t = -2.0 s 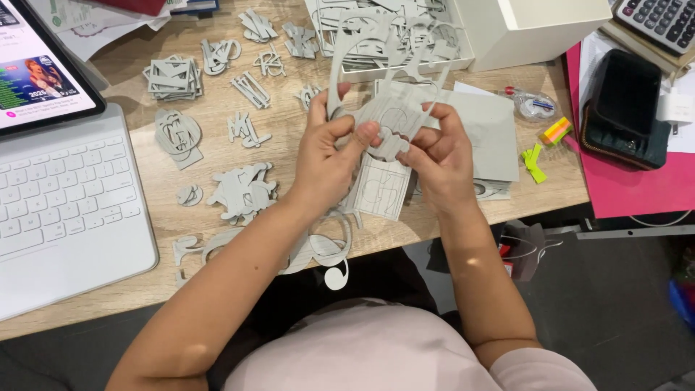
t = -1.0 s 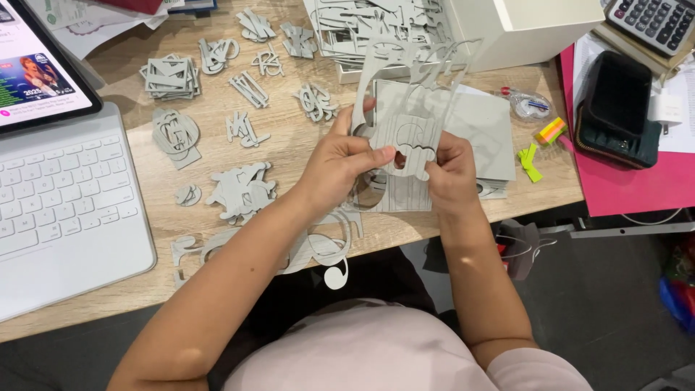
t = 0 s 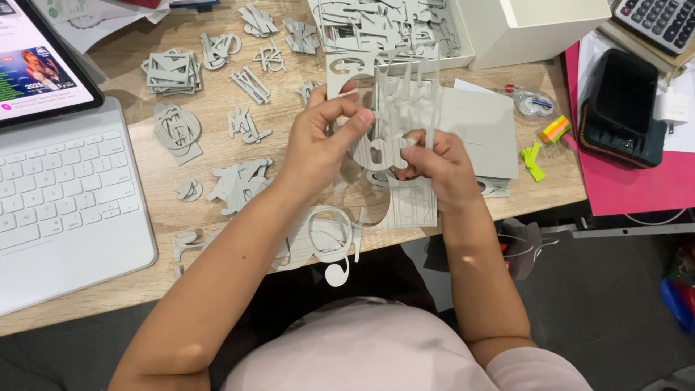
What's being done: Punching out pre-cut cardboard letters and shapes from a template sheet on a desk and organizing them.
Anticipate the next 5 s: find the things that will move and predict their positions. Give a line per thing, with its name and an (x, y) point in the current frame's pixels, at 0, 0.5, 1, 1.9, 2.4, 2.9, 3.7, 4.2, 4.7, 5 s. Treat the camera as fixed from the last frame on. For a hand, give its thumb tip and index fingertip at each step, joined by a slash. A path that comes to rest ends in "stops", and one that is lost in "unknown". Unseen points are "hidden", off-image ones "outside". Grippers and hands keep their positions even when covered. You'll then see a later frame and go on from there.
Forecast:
punched-out grey cardboard template frame: (393, 125) (433, 133) (402, 77) outside stops
ornate rounded cardboard letter: (378, 143) (365, 132) (351, 107) (106, 76) (227, 181) stops
grey pre-cut sheet with oval outline: (478, 128) (478, 128) (478, 128) (478, 128) (478, 128) (478, 128) (394, 95) (422, 147) (374, 106) (370, 124)
small rectangular cardboard letter O: hidden hidden hidden hidden hidden hidden hidden hidden (353, 46) (346, 72)
long oval cardboard cutout: hidden hidden hidden hidden hidden hidden (415, 58) (396, 115) (345, 136) (341, 154)
left hand: (383, 131)/(382, 136) (353, 103)/(360, 109) (332, 98)/(335, 101) (78, 62)/(48, 67) (264, 210)/(245, 159) (321, 199)/(307, 141) (363, 107)/(355, 90) (316, 75)/(374, 91) (346, 128)/(358, 97) (346, 110)/(347, 93)
right hand: (401, 149)/(406, 154) (453, 138)/(458, 85) unknown

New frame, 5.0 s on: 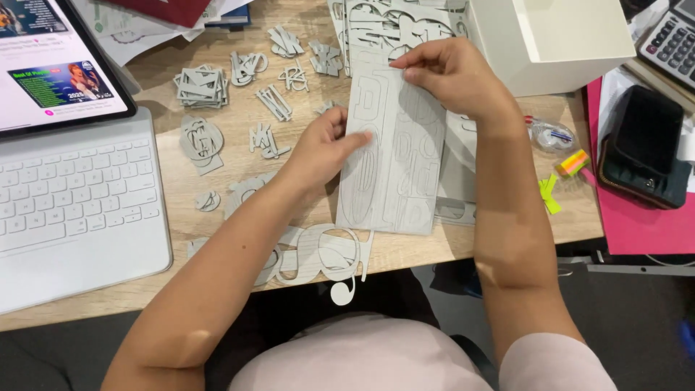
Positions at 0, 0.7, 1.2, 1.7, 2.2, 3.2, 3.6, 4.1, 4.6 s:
grey pre-cut sheet with oval outline: (391, 150) (397, 172) (405, 172) (402, 170) (413, 179) (419, 170) (419, 170) (414, 169) (415, 165)
small rectangular cardboard letter O: (370, 99) (362, 116) (370, 124) (366, 125) (374, 129) (377, 116) (324, 47) hidden hidden
long oval cardboard cutout: (359, 177) (375, 197) (383, 202) (380, 198) (391, 206) (395, 197) stops
left hand: (368, 135)/(370, 118) (358, 131)/(338, 138) (371, 126)/(352, 142) (355, 118)/(355, 129) (362, 122)/(371, 128) (380, 133)/(374, 145) (319, 64)/(314, 88) (344, 64)/(338, 86) (376, 95)/(373, 90)
right hand: (405, 71)/(393, 69) (361, 134)/(358, 114) (391, 115)/(376, 116) (404, 75)/(392, 70) (370, 130)/(372, 112) (390, 106)/(385, 98) (427, 137)/(432, 107) (446, 115)/(445, 97) (421, 92)/(428, 75)

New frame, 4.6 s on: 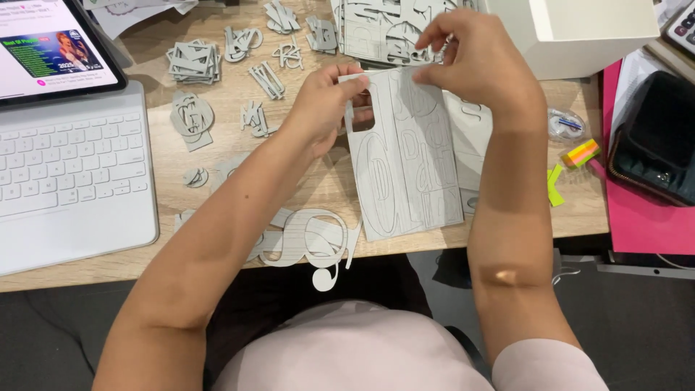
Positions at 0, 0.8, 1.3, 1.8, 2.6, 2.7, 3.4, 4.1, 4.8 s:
grey pre-cut sheet with oval outline: (402, 152) (386, 149) (404, 113) (395, 98) (402, 106) (401, 108) (406, 108) (406, 123) (406, 121)
small narrow cardboard letter: hidden hidden hidden (385, 115) (388, 123) (387, 124) (390, 124) (401, 134) (406, 138)
long oval cardboard cutout: (377, 182) (364, 178) (377, 135) (370, 123) (378, 131) (377, 132) (379, 133) (378, 146) (380, 149)
left hand: (366, 78)/(363, 72) (351, 72)/(348, 68) (389, 123)/(392, 100) (380, 114)/(379, 91) (386, 115)/(382, 100) (386, 114)/(381, 99) (385, 123)/(390, 99) (398, 132)/(398, 109) (395, 128)/(396, 106)
right hand: (414, 76)/(421, 58) (374, 76)/(370, 68) (425, 41)/(423, 37) (388, 119)/(384, 102) (388, 119)/(396, 120) (389, 120)/(395, 121) (395, 111)/(392, 103) (415, 120)/(412, 123) (419, 128)/(416, 130)

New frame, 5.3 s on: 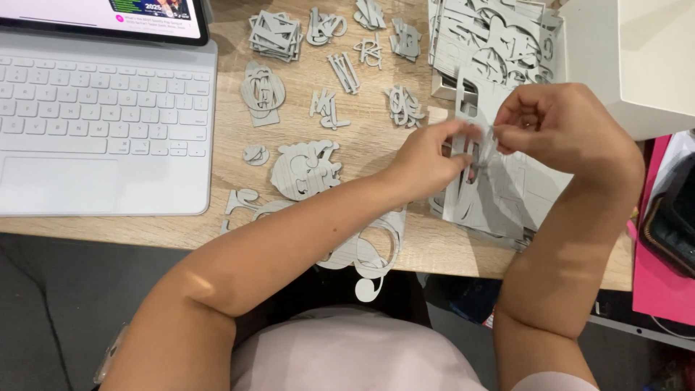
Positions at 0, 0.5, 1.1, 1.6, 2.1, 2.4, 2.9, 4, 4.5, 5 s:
grey pre-cut sheet with oval outline: (500, 157) (497, 162) (489, 174) (474, 192) (497, 159) (502, 165) (491, 154) (490, 150) (492, 139) (494, 142)
small narrow cardboard letter: (485, 144) (472, 93) (454, 93) (356, 75) hidden hidden hidden hidden hidden hidden
long oval cardboard cutout: (470, 177) (472, 181) (482, 173) (478, 172) (474, 170) (478, 168) (388, 63) (253, 94) stops
left hand: (472, 160)/(476, 120) (471, 170)/(479, 137) (476, 179)/(482, 147) (466, 178)/(471, 167) (464, 172)/(479, 149) (464, 172)/(479, 144) (463, 168)/(450, 100) (456, 143)/(471, 122) (450, 138)/(466, 121) (446, 141)/(464, 124)
right hand: (500, 134)/(499, 137) (488, 77)/(490, 72) (469, 79)/(468, 73) (356, 57)/(351, 57) (504, 89)/(491, 87) (498, 137)/(486, 127) (420, 11)/(422, 12) (578, 66)/(557, 52) (546, 105)/(559, 63) (508, 100)/(507, 86)

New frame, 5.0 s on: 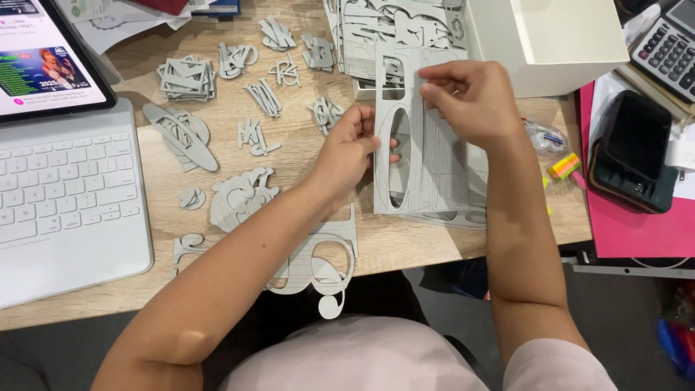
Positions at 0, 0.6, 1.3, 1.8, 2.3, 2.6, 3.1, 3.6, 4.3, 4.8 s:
grey pre-cut sheet with oval outline: (421, 130) (418, 174) (415, 173) (407, 173) (400, 140) (400, 137) (400, 146) (396, 165) (415, 131) (422, 109)
tall cardboard letter b: (406, 152) (411, 188) (414, 189) (408, 187) (422, 159) (422, 160) (422, 166) (411, 181) (437, 113) (496, 99)
left hand: (377, 140)/(389, 119) (369, 100)/(373, 110) (365, 102)/(372, 111) (350, 101)/(358, 111) (380, 120)/(366, 105) (397, 146)/(374, 96) (388, 124)/(365, 113) (373, 117)/(363, 121) (398, 144)/(404, 136) (386, 143)/(381, 154)
right hand: (423, 88)/(420, 75) (390, 130)/(391, 95) (399, 123)/(406, 104) (400, 152)/(406, 114) (399, 144)/(403, 121) (403, 135)/(407, 99) (411, 139)/(404, 119) (414, 172)/(396, 167) (444, 102)/(431, 88) (505, 95)/(505, 83)

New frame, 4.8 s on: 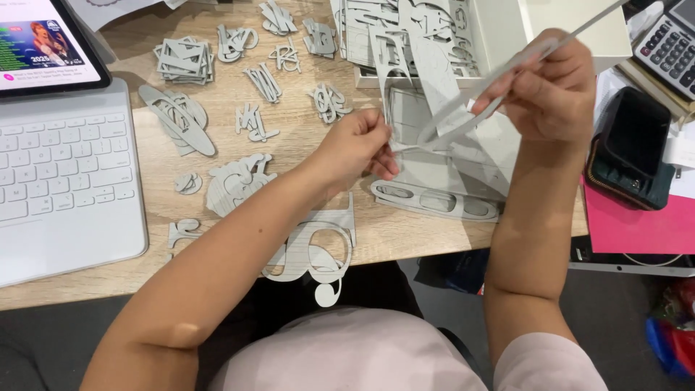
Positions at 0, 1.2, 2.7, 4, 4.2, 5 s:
grey pre-cut sheet with oval outline: (429, 92) (441, 123) (441, 123) (441, 123) (441, 123) (439, 153)
tall cardboard letter b: (502, 87) (426, 90) (557, 100) (294, 255) (301, 255) (301, 255)
left hand: (390, 131)/(384, 142) (401, 140)/(399, 151) (402, 127)/(416, 113) (268, 283)/(248, 249) (283, 274)/(263, 240) (390, 104)/(387, 100)
right hand: (511, 83)/(512, 70) (430, 153)/(432, 121) (537, 109)/(530, 108) (339, 284)/(329, 216) (440, 146)/(474, 117) (439, 126)/(435, 106)

